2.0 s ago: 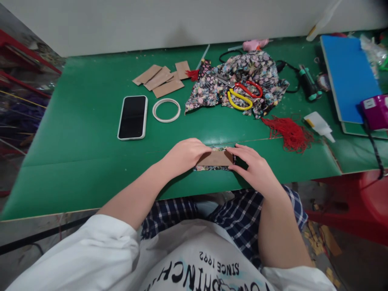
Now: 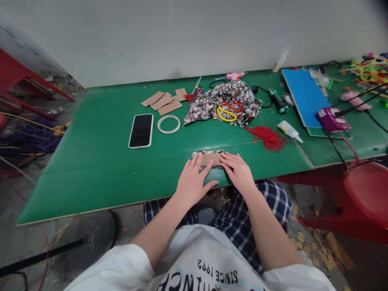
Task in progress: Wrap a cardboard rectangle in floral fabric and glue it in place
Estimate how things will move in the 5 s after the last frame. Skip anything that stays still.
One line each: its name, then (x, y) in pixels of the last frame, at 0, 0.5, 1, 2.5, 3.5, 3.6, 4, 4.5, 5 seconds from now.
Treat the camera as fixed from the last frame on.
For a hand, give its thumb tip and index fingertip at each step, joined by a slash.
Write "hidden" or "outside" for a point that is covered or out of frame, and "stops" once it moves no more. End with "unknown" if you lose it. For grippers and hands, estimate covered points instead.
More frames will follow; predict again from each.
white glue bottle with yellow label: (290, 131) (290, 131) (290, 131) (289, 130) (245, 114) (244, 117) (235, 123) (240, 128) (230, 128)
left hand: (216, 181)/(213, 161) (201, 182)/(198, 164) (218, 177)/(210, 159) unknown
right hand: (223, 163)/(218, 159) (222, 164)/(217, 159) (221, 164)/(217, 159) (280, 127)/(286, 126) (255, 115)/(247, 105) (253, 117)/(245, 108) (241, 122)/(235, 116) (237, 122)/(236, 126) (235, 111)/(225, 128)

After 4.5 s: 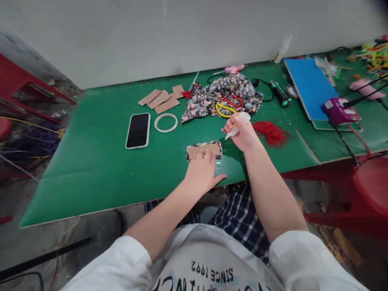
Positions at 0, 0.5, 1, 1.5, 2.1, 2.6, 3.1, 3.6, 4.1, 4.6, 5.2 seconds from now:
white glue bottle with yellow label: (238, 124) (220, 124) (212, 123) (213, 125) (213, 126) (214, 126) (213, 127) (213, 127) (221, 123) (228, 120) (231, 124)
left hand: (225, 175)/(214, 152) (225, 187)/(215, 154) (222, 189)/(216, 156) (220, 190)/(217, 157) (221, 191)/(227, 174) (219, 183)/(216, 156) (219, 185)/(216, 157) (220, 185)/(216, 157) (220, 186)/(216, 158) (210, 140)/(206, 142) (209, 138)/(210, 140)
right hand: (234, 118)/(234, 122) (232, 106)/(222, 125) (218, 117)/(218, 129) (214, 123)/(218, 134) (211, 125)/(218, 133) (211, 125)/(218, 134) (212, 126)/(218, 134) (211, 126)/(218, 134) (235, 112)/(223, 127) (253, 109)/(230, 122) (252, 121)/(230, 126)

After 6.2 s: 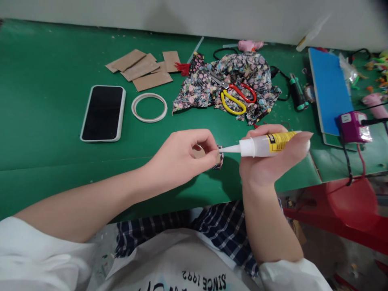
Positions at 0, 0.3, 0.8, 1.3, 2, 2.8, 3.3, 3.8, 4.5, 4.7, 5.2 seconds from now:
white glue bottle with yellow label: (270, 144) (266, 140) (264, 138) (264, 143) (274, 145) (274, 147) (275, 148) (277, 147) (277, 147) (277, 145) (273, 145)
left hand: (217, 155)/(215, 159) (216, 154)/(216, 160) (220, 152)/(224, 150) (217, 151)/(217, 157) (222, 157)/(224, 157) (220, 159)/(222, 164) (222, 162)/(225, 162) (222, 158)/(226, 161) (222, 162)/(226, 159) (226, 161)/(227, 158) (224, 157)/(221, 162)
right hand: (303, 132)/(256, 139) (303, 120)/(256, 134) (314, 117)/(257, 133) (290, 128)/(251, 140) (311, 131)/(274, 132) (317, 134)/(274, 136) (318, 138)/(276, 137) (326, 140)/(278, 134) (321, 135)/(280, 133) (318, 134)/(280, 132) (308, 131)/(276, 132)

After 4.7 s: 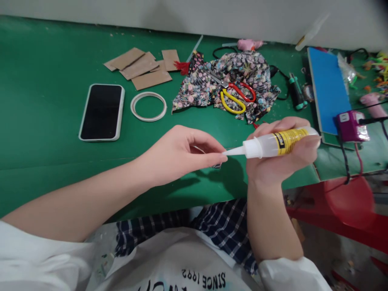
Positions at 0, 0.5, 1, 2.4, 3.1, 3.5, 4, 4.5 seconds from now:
white glue bottle with yellow label: (276, 144) (273, 144) (265, 137) (263, 135) (267, 136) (256, 136) (222, 141) (221, 142)
left hand: (226, 160)/(227, 157) (224, 156)/(221, 161) (222, 152)/(222, 155) (221, 153)/(224, 159) (218, 145)/(218, 145) (210, 142)/(209, 136) (151, 157)/(153, 145) (163, 149)/(168, 151)
right hand: (318, 133)/(280, 130) (307, 129)/(276, 131) (316, 119)/(269, 125) (317, 120)/(268, 123) (302, 123)/(273, 125) (283, 123)/(262, 128) (216, 132)/(222, 134) (217, 133)/(222, 136)

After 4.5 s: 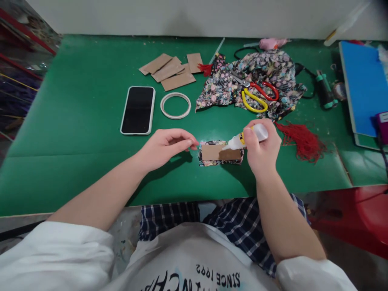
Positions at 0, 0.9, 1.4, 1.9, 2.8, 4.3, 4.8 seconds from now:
white glue bottle with yellow label: (247, 137) (234, 131) (220, 134) (223, 135) (232, 134) (236, 133) (221, 135)
left hand: (192, 142)/(195, 145) (217, 187)/(225, 173) (231, 196)/(230, 170) (230, 193)/(229, 169) stops
right hand: (244, 128)/(247, 131) (230, 123)/(234, 126) (210, 129)/(219, 128) (211, 131)/(223, 129) (220, 127)/(232, 128) (224, 125)/(235, 128) (211, 129)/(224, 129)

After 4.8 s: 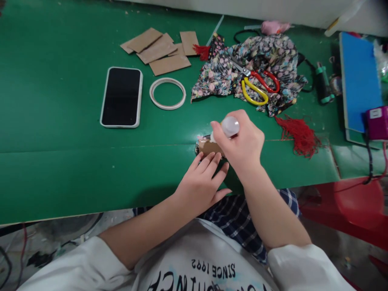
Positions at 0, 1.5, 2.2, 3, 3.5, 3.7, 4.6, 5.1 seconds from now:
white glue bottle with yellow label: (223, 130) (251, 128) (256, 126) (219, 129) (237, 130) (238, 134) (234, 131) (239, 131)
right hand: (213, 122)/(225, 123) (238, 116)/(246, 122) (250, 113)/(255, 121) (207, 118)/(218, 122) (233, 116)/(238, 124) (232, 121)/(241, 127) (237, 115)/(239, 127) (243, 115)/(245, 128)

